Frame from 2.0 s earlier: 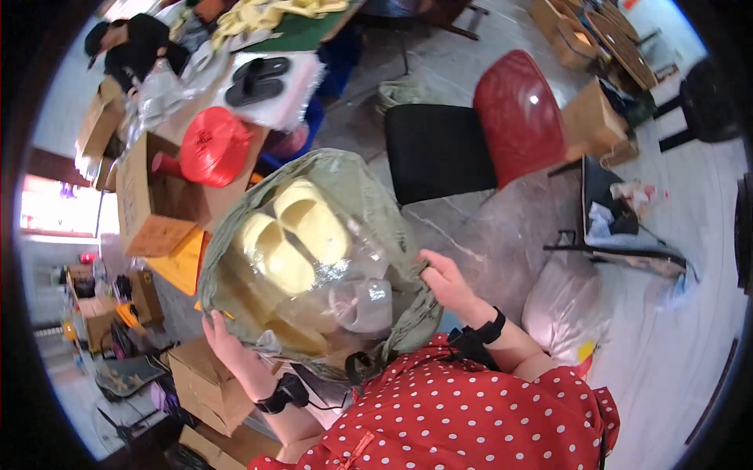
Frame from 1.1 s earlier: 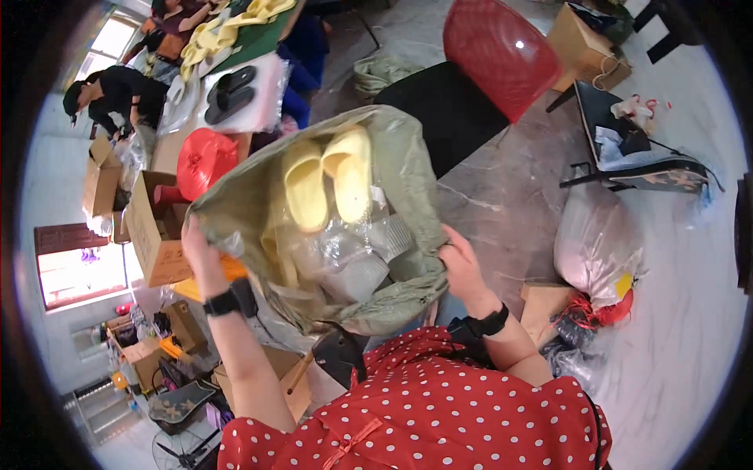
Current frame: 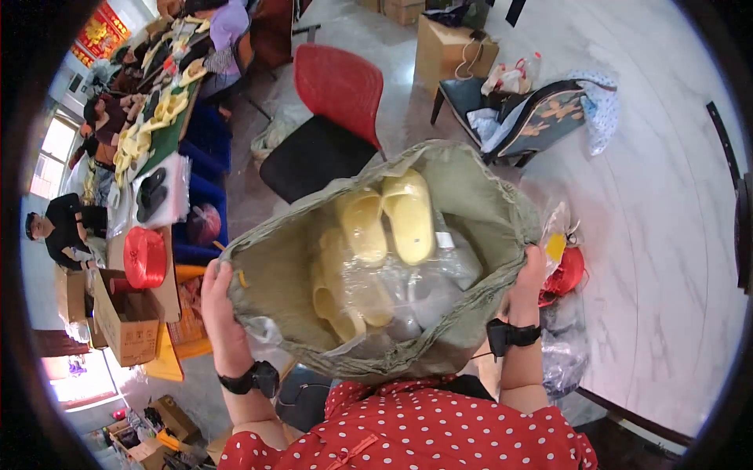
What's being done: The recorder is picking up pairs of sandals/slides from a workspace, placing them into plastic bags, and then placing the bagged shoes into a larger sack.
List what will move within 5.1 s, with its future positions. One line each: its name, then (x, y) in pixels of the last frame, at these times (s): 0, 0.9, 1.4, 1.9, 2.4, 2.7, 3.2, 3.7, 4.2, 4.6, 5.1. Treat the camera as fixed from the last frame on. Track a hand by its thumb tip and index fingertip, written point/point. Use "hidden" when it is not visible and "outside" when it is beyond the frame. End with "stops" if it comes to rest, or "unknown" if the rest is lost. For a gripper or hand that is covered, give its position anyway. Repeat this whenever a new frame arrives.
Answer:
green woven sack filled with bagged slides: (382, 264) (474, 139) (460, 169) (450, 173) (388, 127) (388, 127) (388, 127) (388, 127) hidden hidden hidden
empty green woven sack: (275, 133) (275, 133) (275, 133) (275, 133) (275, 133) (275, 133) (275, 133) (269, 137) (270, 138) (205, 158) (194, 218)
left hand: (225, 263)/(229, 253) (498, 148)/(493, 146) (404, 179)/(403, 178) (312, 261)/(310, 265) (250, 263)/(249, 264) (228, 251)/(228, 253) (226, 238)/(226, 242) (230, 252)/(231, 255) (228, 250)/(228, 251) (210, 191)/(215, 195) (180, 233)/(185, 224)
right hand: (525, 247)/(520, 233) (463, 169)/(499, 156) (483, 178)/(501, 189) (495, 172)/(514, 176) (406, 141)/(410, 129) (301, 129)/(300, 123) (254, 143)/(255, 145) (269, 156)/(274, 152) (259, 166)/(261, 164) (205, 197)/(203, 198) (215, 234)/(220, 233)

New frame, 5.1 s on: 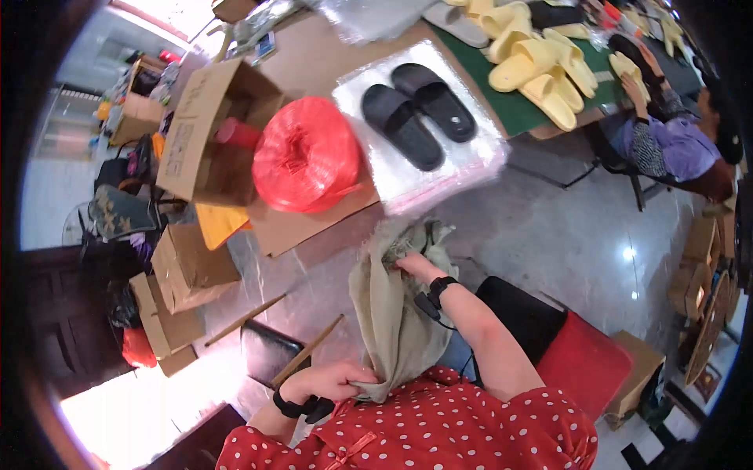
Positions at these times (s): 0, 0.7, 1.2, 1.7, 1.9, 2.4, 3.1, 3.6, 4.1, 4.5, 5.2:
empty green woven sack: (398, 305) (325, 354) (299, 338) (302, 375) (305, 354) (238, 352) (183, 362) (204, 352) (182, 388) (197, 382) (250, 335)
left hand: (360, 391)/(376, 387) (301, 290)/(317, 286) (259, 384)/(253, 376) (310, 459)/(315, 459) (322, 442)/(319, 424) (198, 362)/(205, 349) (98, 392)/(93, 380) (165, 357)/(152, 332) (145, 386)/(126, 363) (123, 382)/(120, 364) (200, 322)/(209, 305)
right hand: (394, 262)/(399, 259) (369, 420)/(362, 419) (398, 337)/(402, 307) (306, 346)/(317, 338) (312, 285)/(312, 284) (227, 261)/(229, 236) (323, 296)/(308, 291) (192, 260)/(166, 235) (388, 280)/(405, 237) (328, 301)/(333, 298) (303, 396)/(292, 383)

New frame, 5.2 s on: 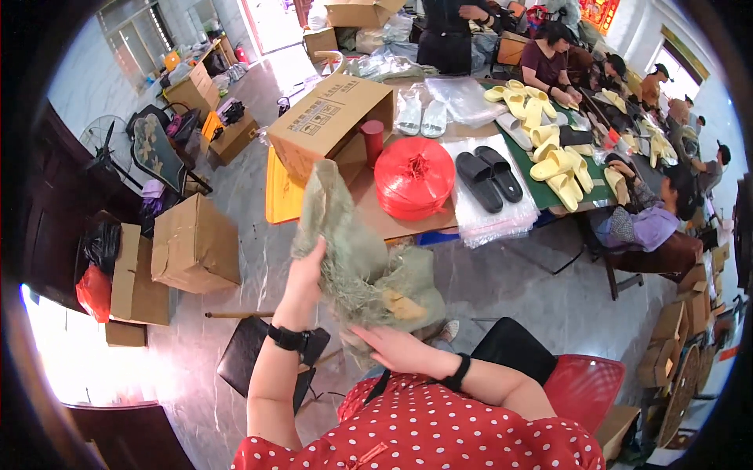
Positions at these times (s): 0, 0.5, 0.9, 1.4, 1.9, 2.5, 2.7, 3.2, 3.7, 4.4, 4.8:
empty green woven sack: (365, 270) (364, 256) (370, 239) (357, 257) (364, 249) (369, 235) (367, 235) (357, 234) (341, 237) (358, 257) (353, 252)
roll of red plastic twine: (414, 177) (414, 177) (414, 177) (414, 177) (414, 177) (414, 177) (414, 177) (414, 173) (393, 186) (395, 193) (395, 193)
left hand: (325, 236)/(328, 232) (338, 231)/(349, 221) (270, 236)/(280, 233) (226, 245)/(230, 244) (260, 215)/(256, 221) (379, 242)/(372, 220) (380, 246)/(374, 222) (381, 231)/(380, 215) (356, 208)/(358, 200) (324, 255)/(311, 249) (312, 268)/(317, 268)
right hand: (376, 358)/(368, 343) (394, 266)/(390, 245) (455, 214)/(447, 201) (475, 238)/(472, 231) (440, 230)/(446, 230) (447, 228)/(454, 221) (430, 208)/(444, 186) (400, 204)/(411, 168) (376, 218)/(391, 183) (394, 241)/(395, 223) (375, 288)/(374, 274)

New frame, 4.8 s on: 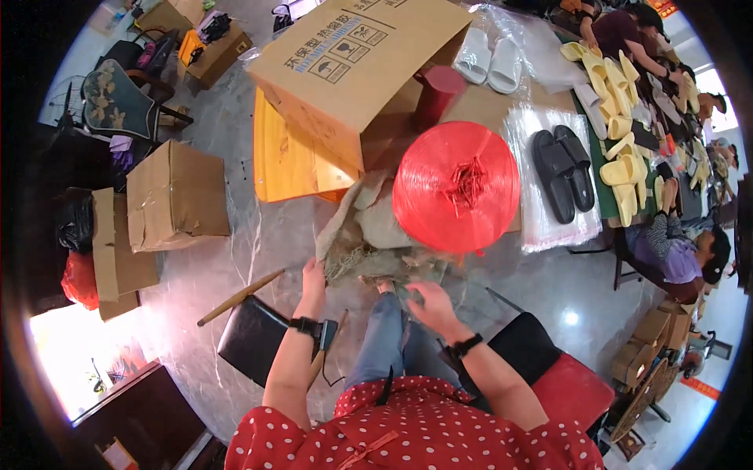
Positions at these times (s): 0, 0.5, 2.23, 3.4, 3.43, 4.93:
empty green woven sack: (374, 235) (375, 284) (402, 277) (378, 287) (368, 288) (376, 290)
black padded stool with wooden legs: (253, 341) (253, 341) (332, 335) (347, 360) stops
left hand: (320, 258)/(326, 254) (292, 322)/(299, 312) (404, 364)/(407, 362) (295, 282)/(298, 259) (284, 273)/(288, 250) (303, 278)/(283, 262)
right hand: (409, 305)/(409, 288) (399, 340)/(396, 326) (421, 313)/(429, 305) (426, 353)/(434, 343) (432, 350)/(438, 341) (415, 373)/(421, 356)

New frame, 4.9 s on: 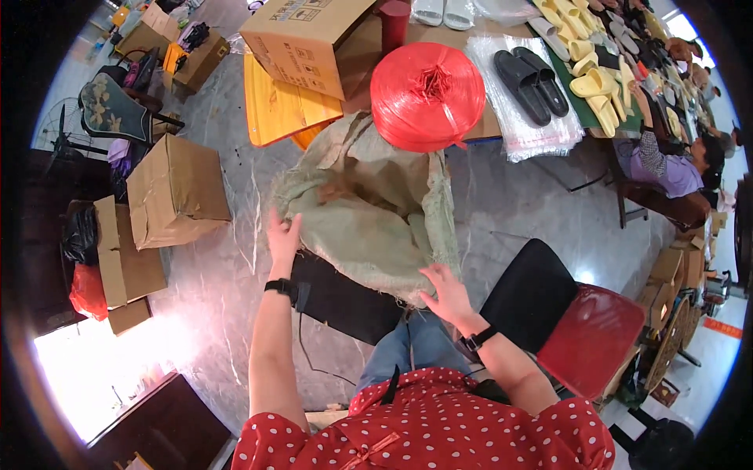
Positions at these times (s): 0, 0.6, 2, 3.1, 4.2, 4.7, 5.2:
empty green woven sack: (367, 211) (367, 208) (390, 216) stops
chair with red back and black seat: (565, 315) (565, 315) (563, 317) (570, 273) (588, 257) (607, 262) (590, 256)
left hand: (296, 217)/(276, 208) (296, 238)/(285, 232) (432, 345)/(415, 323) (490, 290)/(485, 270) (573, 293)/(569, 289) (539, 323)/(529, 322) (549, 330)/(539, 332)
right hand: (423, 295)/(426, 274) (440, 288)/(448, 265) (599, 365)/(612, 369) (581, 331)/(582, 330) (598, 240)/(592, 234) (603, 276)/(597, 273) (606, 198)/(598, 191)

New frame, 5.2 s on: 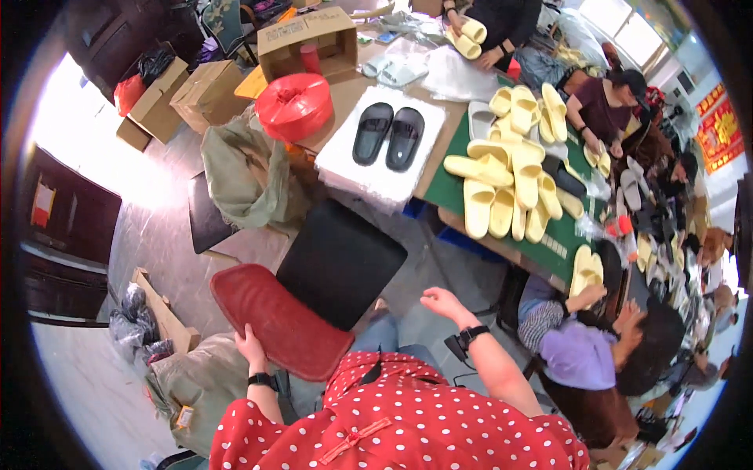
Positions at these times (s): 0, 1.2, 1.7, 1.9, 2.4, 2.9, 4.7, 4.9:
chair with red back and black seat: (308, 294) (403, 107) (403, 107) (403, 107) hidden hidden hidden hidden
left hand: (245, 323)/(244, 322) (358, 163)/(355, 157) (398, 98)/(390, 83) (397, 102)/(391, 87) (383, 111)/(379, 97) (365, 148)/(369, 127) (309, 207)/(309, 217) (319, 215)/(320, 224)
right hand: (421, 299)/(425, 292) (459, 232)/(460, 228) (465, 216)/(463, 211) (458, 207)/(457, 201) (407, 163)/(411, 163) (380, 154)/(397, 155) (423, 263)/(424, 272) (429, 256)/(431, 265)

